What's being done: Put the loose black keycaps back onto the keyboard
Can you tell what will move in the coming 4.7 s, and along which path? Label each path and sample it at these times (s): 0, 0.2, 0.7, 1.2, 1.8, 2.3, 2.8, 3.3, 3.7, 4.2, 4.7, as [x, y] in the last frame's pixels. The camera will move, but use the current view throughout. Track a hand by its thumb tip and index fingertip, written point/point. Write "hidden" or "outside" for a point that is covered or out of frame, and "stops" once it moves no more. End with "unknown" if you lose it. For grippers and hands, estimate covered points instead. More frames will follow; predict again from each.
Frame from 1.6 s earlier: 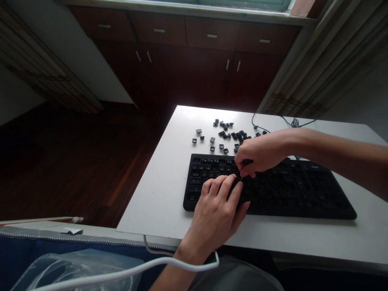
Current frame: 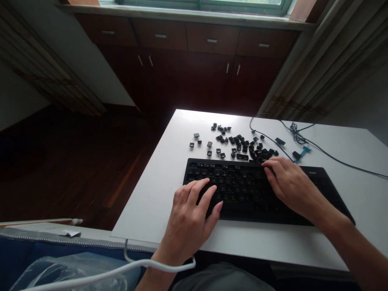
black keycap puller with brush end: [280, 171] [293, 178] [293, 178] [292, 171] [270, 217] [269, 189] [251, 178] [246, 168] [239, 175] [241, 172] [246, 170]
left hand: [217, 204]/[219, 188] [217, 204]/[220, 188] [214, 203]/[217, 187] [217, 206]/[220, 191] [248, 219]/[251, 216] [238, 207]/[241, 195] [240, 211]/[239, 192] stops
right hand: [266, 173]/[264, 165] [260, 193]/[256, 181] [246, 207]/[246, 190] [270, 179]/[273, 165] [266, 227]/[253, 207] [264, 194]/[260, 189] [243, 183]/[244, 182] [242, 176]/[244, 179] [243, 177]/[247, 180] [245, 180]/[246, 184] [239, 177]/[246, 176]

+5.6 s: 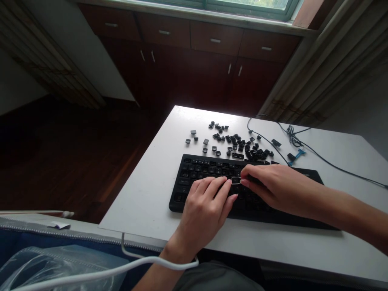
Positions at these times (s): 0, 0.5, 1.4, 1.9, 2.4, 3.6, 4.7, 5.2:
black keycap puller with brush end: [252, 181] [247, 172] [234, 175] [226, 177] [230, 169] [270, 178] stops
left hand: [233, 197]/[235, 182] [233, 201]/[235, 183] [232, 202]/[233, 184] [228, 200]/[230, 182] [219, 198]/[221, 180] [206, 199]/[210, 184] stops
right hand: [245, 182]/[244, 182] [244, 174]/[252, 177] unknown

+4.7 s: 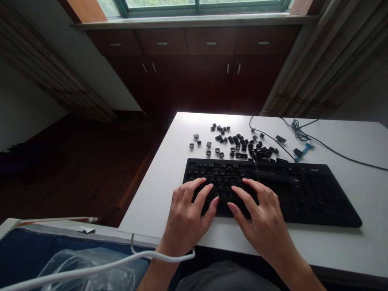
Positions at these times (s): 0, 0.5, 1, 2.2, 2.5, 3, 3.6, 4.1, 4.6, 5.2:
black keycap puller with brush end: [273, 176] [273, 176] [273, 176] [273, 176] [273, 176] [273, 176] [271, 171] [267, 182] [253, 171] [245, 171]
left hand: [211, 200]/[214, 186] [212, 199]/[213, 185] [212, 200]/[213, 185] [227, 201]/[226, 180] [214, 202]/[213, 184] [219, 203]/[218, 184] [227, 202]/[226, 182] [250, 177]/[257, 170] [241, 170]/[245, 169] [235, 174]/[240, 175]
right hand: [235, 205]/[234, 188] [230, 199]/[234, 181] [245, 205]/[244, 191] [239, 206]/[239, 193] [239, 208]/[239, 194] [240, 209]/[239, 198] [253, 178]/[256, 166] [263, 193]/[251, 175] [256, 175]/[252, 169] [244, 178]/[246, 174]

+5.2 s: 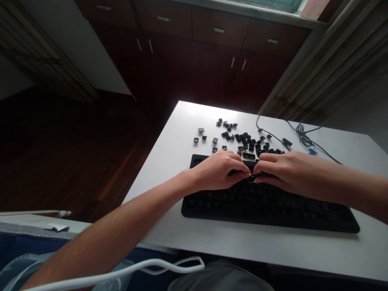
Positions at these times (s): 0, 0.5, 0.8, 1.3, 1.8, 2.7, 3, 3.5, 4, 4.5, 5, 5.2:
black keycap puller with brush end: [261, 174] [257, 169] [253, 166] [249, 165] [244, 178] [242, 169] [243, 172] [246, 177] [245, 167] [247, 170] [268, 161] [272, 176]
left hand: [249, 176]/[252, 177] [243, 172]/[247, 172] [242, 172]/[247, 172] [239, 172]/[246, 173] [227, 146]/[232, 145] [228, 145]/[233, 145] [229, 146]/[234, 146] [229, 146]/[234, 146] [229, 147]/[236, 146] [230, 147]/[235, 146] [231, 147]/[236, 148] [239, 159]/[245, 159]
right hand: [259, 181]/[258, 177] [250, 181]/[256, 179] [248, 176]/[256, 176] [246, 176]/[254, 175] [237, 181]/[248, 173] [243, 182]/[247, 173] [240, 180]/[250, 181] [251, 179]/[253, 180] [250, 178]/[252, 177] [248, 182]/[254, 178] [262, 171]/[267, 170] [265, 180]/[267, 180]

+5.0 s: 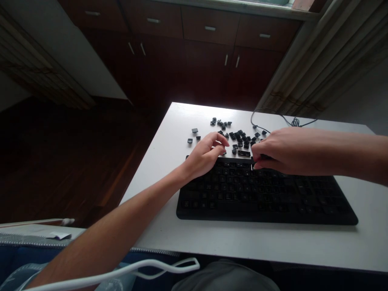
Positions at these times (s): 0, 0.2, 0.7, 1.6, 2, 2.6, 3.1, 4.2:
black keycap puller with brush end: [261, 158] [266, 173] [263, 181] [255, 177] [256, 177] [253, 178] [255, 174] [258, 178]
left hand: [224, 147]/[229, 147] [231, 157]/[237, 157] [230, 188]/[246, 191] [229, 187]/[248, 188] [231, 186]/[246, 186] [231, 185]/[245, 186] [231, 185]/[246, 185] [255, 191]/[250, 162]
right hand: [255, 168]/[261, 167] [259, 178]/[261, 177] [255, 185]/[256, 187] [255, 181]/[260, 183] [255, 182]/[260, 184] [257, 178]/[262, 181] [254, 181]/[263, 181] [256, 177]/[258, 182]

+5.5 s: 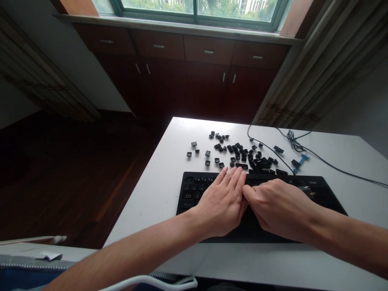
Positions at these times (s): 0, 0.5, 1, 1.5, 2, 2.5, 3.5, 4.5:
black keycap puller with brush end: [279, 191] [271, 191] [266, 185] [270, 180] [291, 175] [309, 163] [304, 164] [304, 164]
left hand: [248, 200]/[248, 175] [253, 204]/[248, 174] [251, 205]/[248, 174] [252, 202]/[250, 174] [255, 205]/[251, 176] [236, 208]/[237, 185] [228, 228]/[220, 196] [218, 218]/[217, 197]
right hand: [258, 201]/[254, 203] [260, 191]/[270, 202] [251, 189]/[260, 197] [252, 193]/[258, 196] [262, 201]/[270, 205] [285, 162]/[284, 161] [248, 227]/[242, 208] [239, 224]/[230, 208]

